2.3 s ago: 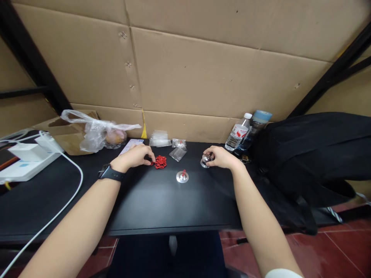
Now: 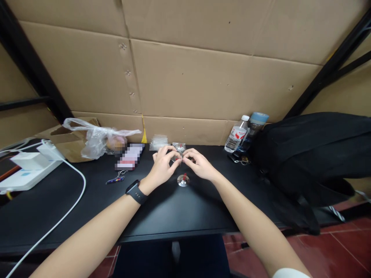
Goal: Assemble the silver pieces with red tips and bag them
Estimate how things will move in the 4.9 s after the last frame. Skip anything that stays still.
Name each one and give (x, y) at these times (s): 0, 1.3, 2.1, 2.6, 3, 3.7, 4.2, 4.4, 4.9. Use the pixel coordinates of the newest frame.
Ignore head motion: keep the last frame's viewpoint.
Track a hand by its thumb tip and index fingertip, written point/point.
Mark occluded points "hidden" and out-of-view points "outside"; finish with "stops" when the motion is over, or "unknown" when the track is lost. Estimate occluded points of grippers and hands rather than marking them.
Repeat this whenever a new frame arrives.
silver disc with red tip: (183, 181) (191, 176) (181, 155) (181, 155) (181, 155) (182, 157) (193, 151) (200, 148) (203, 151)
silver disc: (181, 158) (183, 172) (177, 155) (178, 155) (179, 155) (181, 157) (192, 150) (198, 148) (202, 151)
left hand: (180, 159)/(180, 159) (179, 169)/(179, 171) (174, 152)/(176, 154) (176, 154)/(177, 155) (176, 154)/(177, 156) (178, 155)/(178, 157) (179, 161)/(178, 152) (181, 169)/(180, 154) (187, 174)/(188, 167)
right hand: (183, 159)/(183, 162) (194, 172)/(193, 174) (184, 155)/(185, 156) (183, 156)/(185, 157) (183, 156)/(185, 157) (184, 159)/(182, 148) (191, 157)/(192, 144) (199, 155)/(198, 142) (202, 158)/(198, 148)

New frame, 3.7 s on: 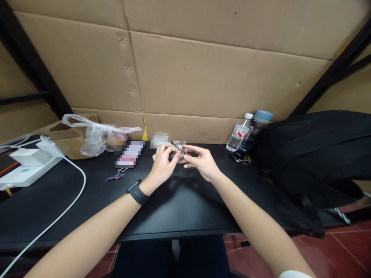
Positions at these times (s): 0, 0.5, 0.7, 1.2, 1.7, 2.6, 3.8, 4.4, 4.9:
silver disc with red tip: (183, 155) (194, 149) (202, 146) (205, 149) (200, 157) (194, 169) (185, 164) stops
silver disc: (181, 155) (193, 148) (200, 146) (203, 149) (199, 158) (192, 170) hidden hidden hidden
small clear plastic bag: hidden (180, 154) (181, 156) (185, 157) (186, 162) (184, 163) (185, 167) (183, 163) (183, 163)
left hand: (179, 153)/(179, 155) (179, 159)/(178, 151) (182, 167)/(181, 152) (188, 173)/(189, 165) (188, 175)/(190, 171) (182, 183)/(191, 180) (180, 168)/(178, 168) (175, 163)/(177, 161) (175, 165)/(179, 165)
right hand: (185, 157)/(183, 146) (192, 155)/(194, 142) (200, 154)/(200, 140) (203, 156)/(200, 146) (200, 163)/(196, 156) (192, 177)/(192, 171) (190, 168)/(189, 168) (193, 163)/(188, 161) (190, 164)/(188, 164)

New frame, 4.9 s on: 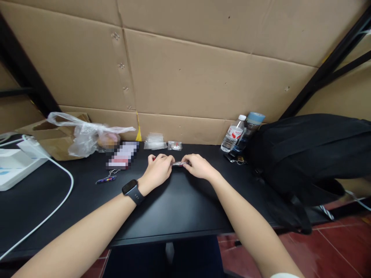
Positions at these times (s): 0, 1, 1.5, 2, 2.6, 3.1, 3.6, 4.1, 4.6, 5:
silver disc with red tip: (178, 164) (190, 152) (184, 146) (187, 146) (187, 146) (187, 146) (187, 146) hidden hidden hidden
small clear plastic bag: (178, 164) (188, 151) (182, 145) (187, 145) stops
silver disc: hidden hidden hidden hidden (201, 164) (201, 162) (200, 161) (181, 154) (176, 159) (176, 159)
small red tip: hidden hidden hidden hidden hidden hidden (154, 162) (173, 157) (175, 158) (175, 160)
left hand: (170, 165)/(173, 166) outside unknown
right hand: (185, 165)/(183, 165) (194, 153)/(192, 153) (189, 146)/(188, 145) (197, 155)/(195, 153) (204, 170)/(199, 162) (203, 168)/(200, 161) (202, 166)/(198, 159) (182, 164)/(183, 150) (176, 169)/(177, 154) (177, 170)/(179, 158)

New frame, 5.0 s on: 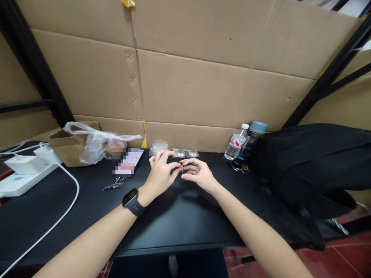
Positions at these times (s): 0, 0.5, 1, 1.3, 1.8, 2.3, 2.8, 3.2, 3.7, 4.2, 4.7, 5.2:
silver disc: (182, 168) (184, 168) (183, 175) (186, 174) (187, 173) (187, 173) (187, 173) hidden hidden hidden hidden hidden
small red tip: (180, 168) (182, 169) (184, 173) (188, 173) (188, 171) (188, 171) hidden hidden hidden hidden hidden hidden
silver disc: hidden hidden hidden hidden (205, 170) (206, 170) (188, 164) (182, 165) (181, 167) (183, 170) (184, 174) (184, 175)
small red tip: hidden hidden hidden hidden hidden hidden (174, 166) (177, 165) (178, 166) (181, 169) (185, 172) (184, 173)
left hand: (179, 168)/(181, 169) (180, 168)/(181, 170) (185, 181)/(185, 175) (163, 165)/(165, 165) (165, 178)/(164, 177) (168, 172)/(166, 174) (174, 167)/(175, 167) (179, 166)/(179, 166) (177, 167)/(179, 167) (180, 169)/(181, 169) (183, 176)/(184, 174) (184, 178)/(183, 179)
right hand: (183, 179)/(185, 166) (185, 170)/(184, 171) (187, 172)/(188, 174) (189, 172)/(189, 174) (204, 177)/(200, 167) (209, 177)/(203, 170) (190, 172)/(188, 160) (181, 174)/(182, 160) (181, 175)/(184, 166) (183, 169)/(183, 171) (188, 173)/(187, 175) (186, 175)/(187, 176)

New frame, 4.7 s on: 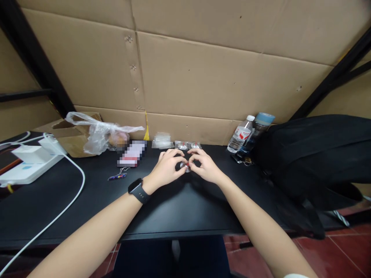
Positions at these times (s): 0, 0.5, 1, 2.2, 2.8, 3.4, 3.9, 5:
silver disc: hidden hidden (190, 167) (186, 163) (187, 163) (192, 158) (197, 154) (204, 175)
silver disc: (187, 165) (187, 166) (183, 168) (183, 162) (185, 163) (191, 158) (196, 154) (203, 176)
small clear plastic bag: hidden hidden hidden hidden hidden hidden (160, 144) (188, 167)
left hand: (185, 168)/(187, 166) (187, 169)/(186, 171) (182, 166)/(182, 168) (183, 162)/(183, 164) (185, 162)/(184, 164) (159, 152)/(161, 150) (154, 148)/(158, 149) (184, 187)/(193, 183)
right hand: (190, 165)/(190, 166) (189, 167)/(189, 167) (193, 166)/(192, 168) (185, 163)/(183, 156) (186, 172)/(183, 155) (190, 166)/(188, 152) (195, 162)/(193, 149) (205, 187)/(203, 180)

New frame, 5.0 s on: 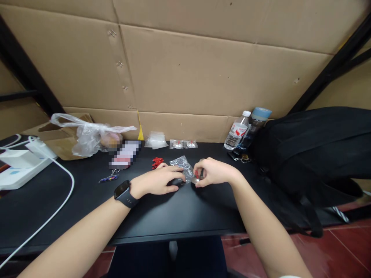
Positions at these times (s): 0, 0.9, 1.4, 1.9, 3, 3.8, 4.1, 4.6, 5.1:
silver disc: (198, 175) (189, 172) (184, 172) (185, 172) (181, 163) (180, 165) (179, 159) (179, 164) (178, 161)
silver disc: (197, 175) (187, 174) (183, 174) (184, 173) hidden hidden hidden hidden hidden
small clear plastic bag: (182, 167) (179, 164) (179, 163) (178, 163) (179, 165) (180, 169) (179, 158) (179, 165) (178, 161)
left hand: (178, 188)/(187, 182) (178, 191)/(188, 184) (174, 196)/(187, 183) (173, 192)/(187, 181) (172, 194)/(186, 183) (174, 169)/(174, 169) (172, 162)/(172, 156) (172, 166)/(176, 166) (171, 160)/(174, 163)
right hand: (198, 187)/(197, 180) (188, 180)/(189, 175) (190, 177)/(190, 172) (188, 179)/(187, 172) (187, 167)/(188, 162) (186, 170)/(184, 167) (187, 162)/(187, 162) (189, 165)/(182, 165) (184, 162)/(181, 162)

